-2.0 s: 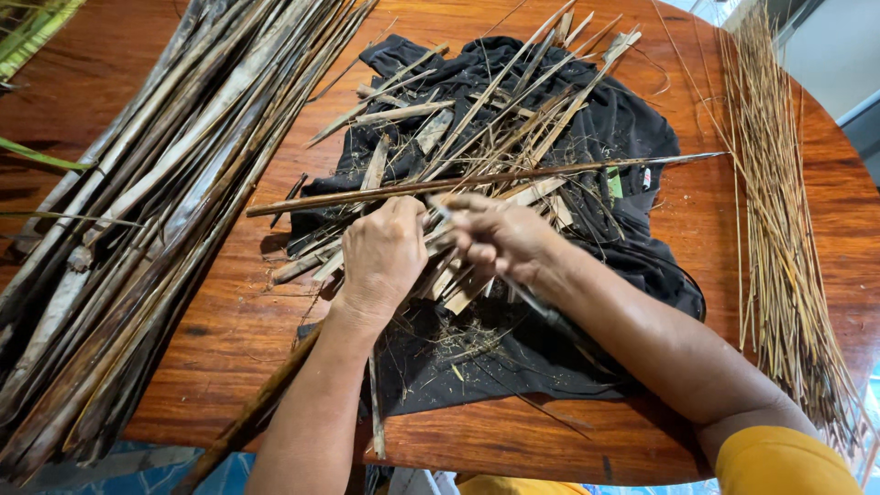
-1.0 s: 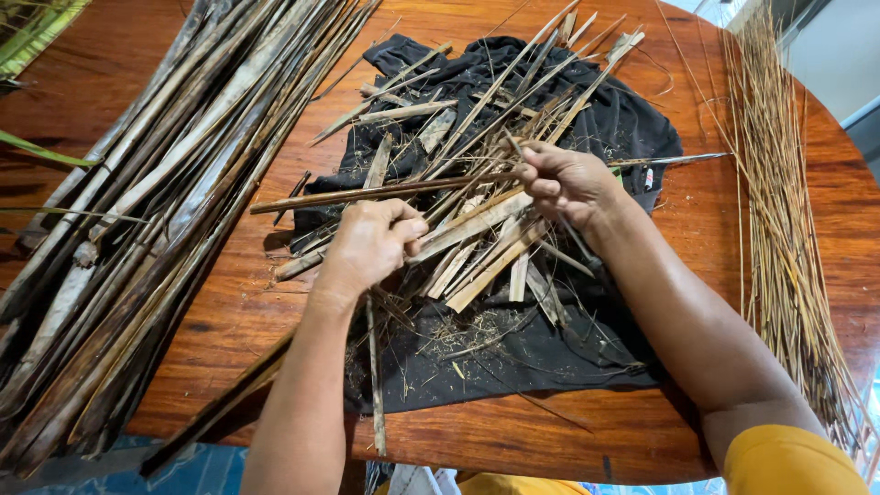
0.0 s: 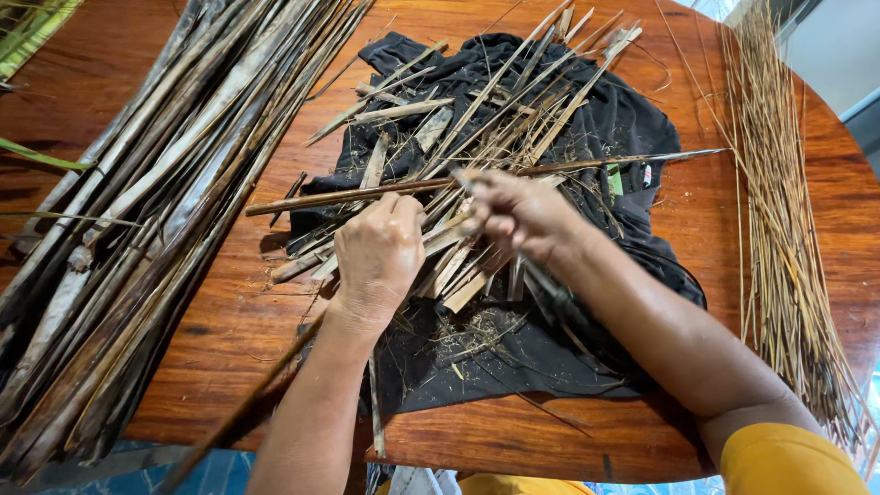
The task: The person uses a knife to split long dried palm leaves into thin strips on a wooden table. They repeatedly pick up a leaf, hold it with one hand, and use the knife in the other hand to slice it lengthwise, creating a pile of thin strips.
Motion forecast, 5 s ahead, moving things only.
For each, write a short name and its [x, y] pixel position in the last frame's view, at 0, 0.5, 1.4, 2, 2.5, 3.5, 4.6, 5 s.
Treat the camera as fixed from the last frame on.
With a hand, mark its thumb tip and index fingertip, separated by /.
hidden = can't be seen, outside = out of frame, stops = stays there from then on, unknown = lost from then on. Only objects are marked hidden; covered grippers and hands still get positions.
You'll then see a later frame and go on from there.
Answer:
knife with dark handle: [531, 269] [536, 268] [525, 273] [547, 254] [568, 240] [553, 244] [608, 209] [593, 229]
dried palm leaf with thin midrib: [337, 302] [337, 267] [342, 305] [341, 306] [340, 299] [346, 302] [335, 298] [333, 293]
left hand: [419, 216]/[416, 225] [409, 214]/[408, 225] [430, 210]/[431, 207] [437, 219]/[437, 219] [417, 216]/[416, 216] [430, 226]/[437, 228] [419, 249]/[430, 254] [401, 214]/[411, 216]
right hand: [477, 193]/[465, 177] [475, 199]/[457, 178] [470, 201]/[453, 186] [495, 181]/[480, 162] [515, 170]/[498, 157] [503, 168]/[487, 151] [596, 122]/[600, 101] [551, 132]/[537, 130]

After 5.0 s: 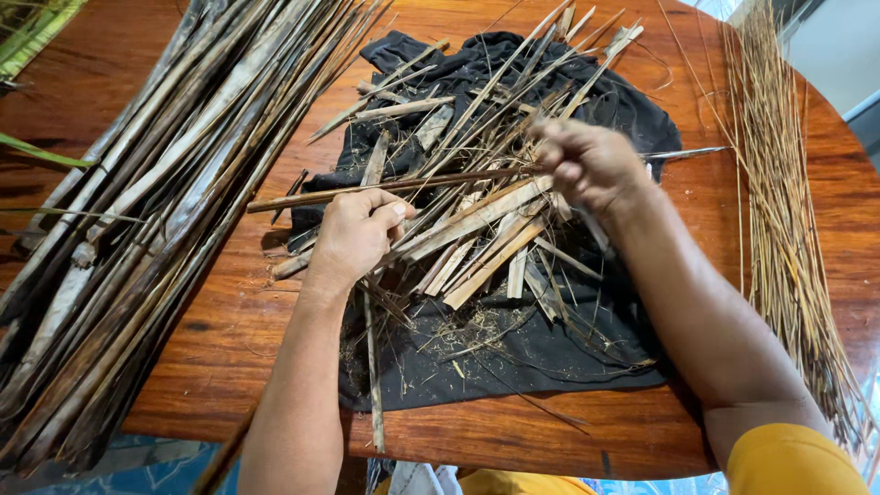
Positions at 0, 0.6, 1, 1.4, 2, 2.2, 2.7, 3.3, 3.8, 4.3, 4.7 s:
knife with dark handle: [593, 226] [581, 228] [566, 238] [584, 218] [553, 238] [580, 225] [572, 224] [608, 206] [562, 223] [528, 263] [622, 198]
dried palm leaf with thin midrib: [334, 289] [344, 296] [350, 289] [351, 285] [353, 286] [353, 286] [374, 299] [388, 304] [351, 278] [373, 282] [374, 282]
left hand: [401, 211]/[412, 213] [422, 223]/[427, 227] [434, 220]/[432, 217] [423, 216]/[423, 220] [423, 209]/[421, 210] [421, 215]/[420, 214] [453, 245]/[452, 246] [458, 240]/[465, 244] [407, 197]/[405, 195] [445, 208]/[445, 209] [436, 212]/[432, 210]
right hand: [551, 129]/[537, 127] [542, 136]/[530, 117] [522, 146]/[517, 129] [548, 126]/[543, 114] [508, 158]/[500, 143] [540, 134]/[536, 119] [537, 134]/[532, 121] [593, 117]/[589, 101] [529, 127]/[523, 118] [473, 190]/[452, 176] [611, 85]/[597, 82]

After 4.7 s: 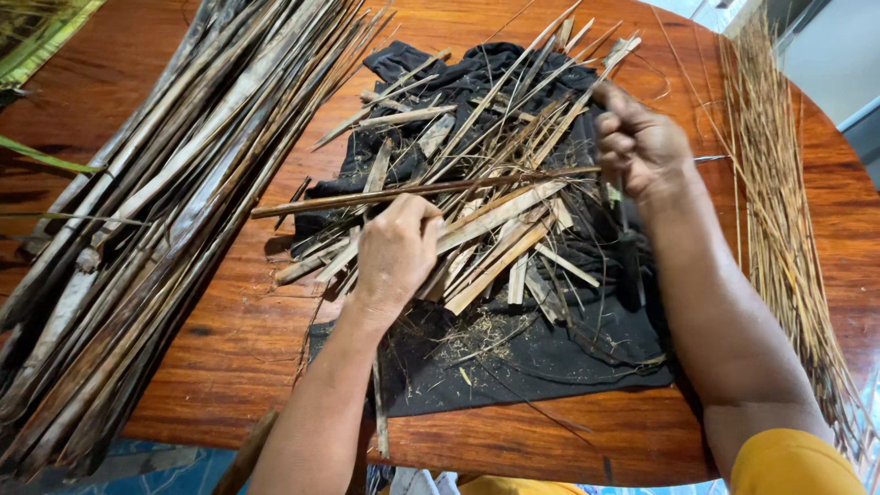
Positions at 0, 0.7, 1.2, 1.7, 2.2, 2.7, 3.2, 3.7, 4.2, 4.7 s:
knife with dark handle: [622, 206] [573, 237] [611, 207] [581, 221] [572, 234] [569, 242] [560, 246] [566, 247] [521, 271] [524, 266]
dried palm leaf with thin midrib: [377, 289] [428, 285] [300, 201] [211, 172] [376, 163] [219, 168] [398, 171] [408, 205] [435, 195] [453, 187]
left hand: [438, 220]/[435, 218] [522, 264]/[511, 258] [365, 177]/[391, 138] [220, 191]/[224, 151] [366, 169]/[358, 170] [238, 166]/[233, 158] [382, 165]/[391, 170] [391, 198]/[394, 202] [420, 203]/[418, 215] [436, 212]/[429, 197]
right hand: [610, 97]/[596, 93] [531, 138]/[525, 136] [602, 97]/[585, 94] [552, 129]/[530, 125] [520, 160]/[503, 154] [508, 176]/[499, 168] [492, 191]/[484, 192] [512, 168]/[491, 156] [477, 202]/[467, 201] [479, 197]/[473, 175]

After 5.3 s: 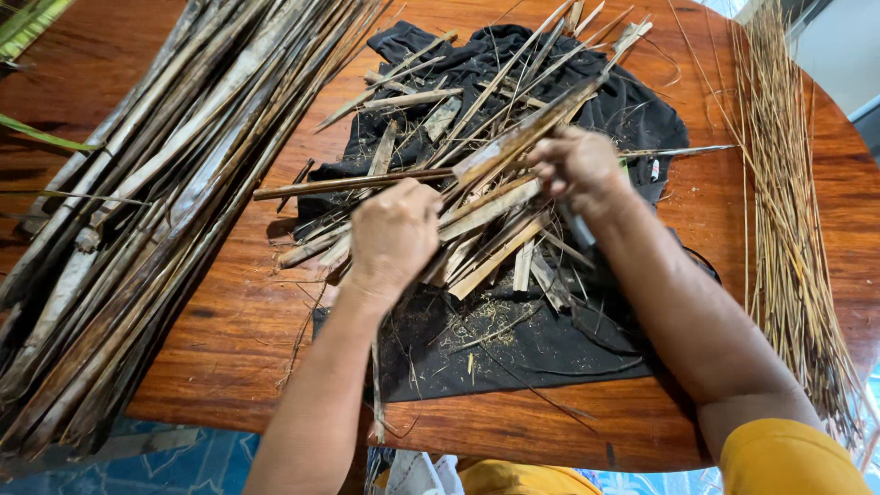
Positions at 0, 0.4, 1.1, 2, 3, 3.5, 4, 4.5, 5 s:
knife with dark handle: [579, 228] [629, 197] [621, 155] [527, 268] [528, 271] [571, 231] [524, 273] [558, 249] [545, 259]
dried palm leaf with thin midrib: [444, 199] [419, 190] [385, 178] [425, 203] [430, 210] [440, 208] [440, 209] [436, 209] [429, 207]
left hand: [437, 211]/[436, 212] [397, 196]/[394, 194] [374, 160]/[381, 177] [444, 192]/[444, 194] [438, 200]/[442, 198] [442, 209]/[443, 209] [428, 209]/[434, 219] [432, 209]/[429, 220] [428, 207]/[428, 212]
right hand: [543, 149]/[541, 133] [615, 120]/[610, 104] [611, 110]/[616, 67] [464, 202]/[448, 177] [462, 211]/[448, 185] [525, 150]/[515, 132] [467, 208]/[453, 193] [509, 170]/[497, 153] [492, 188]/[475, 165]

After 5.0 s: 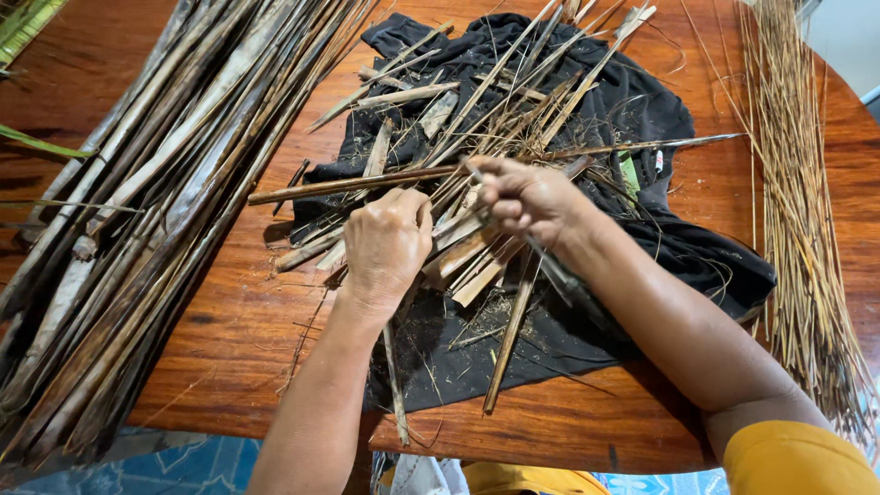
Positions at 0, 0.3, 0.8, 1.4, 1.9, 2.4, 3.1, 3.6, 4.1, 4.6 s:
knife with dark handle: [546, 257] [526, 281] [548, 271] [572, 238] [555, 247] [525, 279] [554, 264] [570, 240] [559, 246] [535, 269]
right hand: [490, 185]/[473, 162] [460, 215]/[443, 198] [482, 199]/[462, 175] [522, 156]/[509, 134] [502, 168]/[488, 150] [461, 215]/[443, 195] [488, 188]/[494, 180] [522, 163]/[514, 145] [508, 165]/[493, 147] [473, 197]/[457, 177]

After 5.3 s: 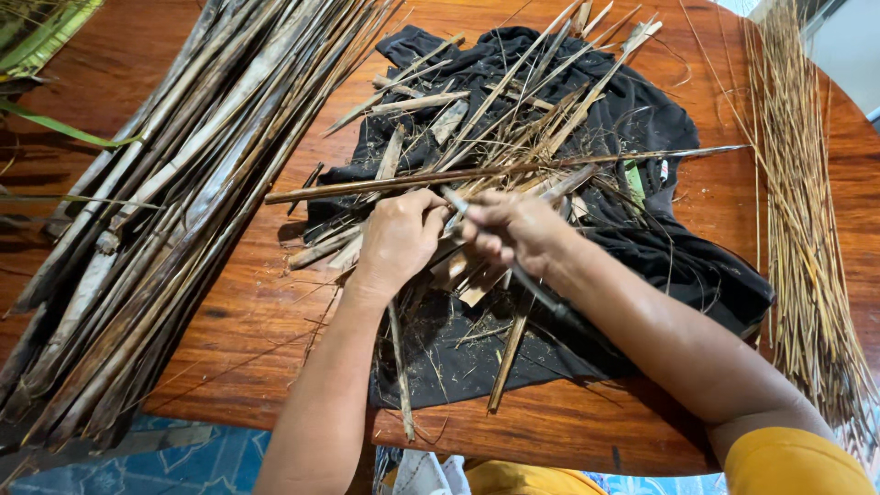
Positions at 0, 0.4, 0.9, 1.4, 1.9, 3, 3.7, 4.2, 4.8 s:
knife with dark handle: [527, 281] [540, 263] [532, 280] [608, 225] [527, 284] [546, 263] [553, 263] [531, 285] [539, 278]
dried palm leaf with thin midrib: [440, 208] [438, 206] [434, 207] [404, 198] [423, 192] [432, 200] stops
left hand: [442, 211]/[446, 209] [437, 207]/[442, 207] [432, 209]/[435, 208] [398, 195]/[402, 192] [423, 197]/[426, 193] [434, 202]/[435, 207] stops
right hand: [472, 211]/[468, 205] [484, 192]/[479, 187] [472, 210]/[462, 200] [581, 137]/[577, 128] [467, 214]/[451, 191] [495, 186]/[479, 166] [496, 186]/[484, 163] [466, 210]/[454, 196] [479, 208]/[463, 188]

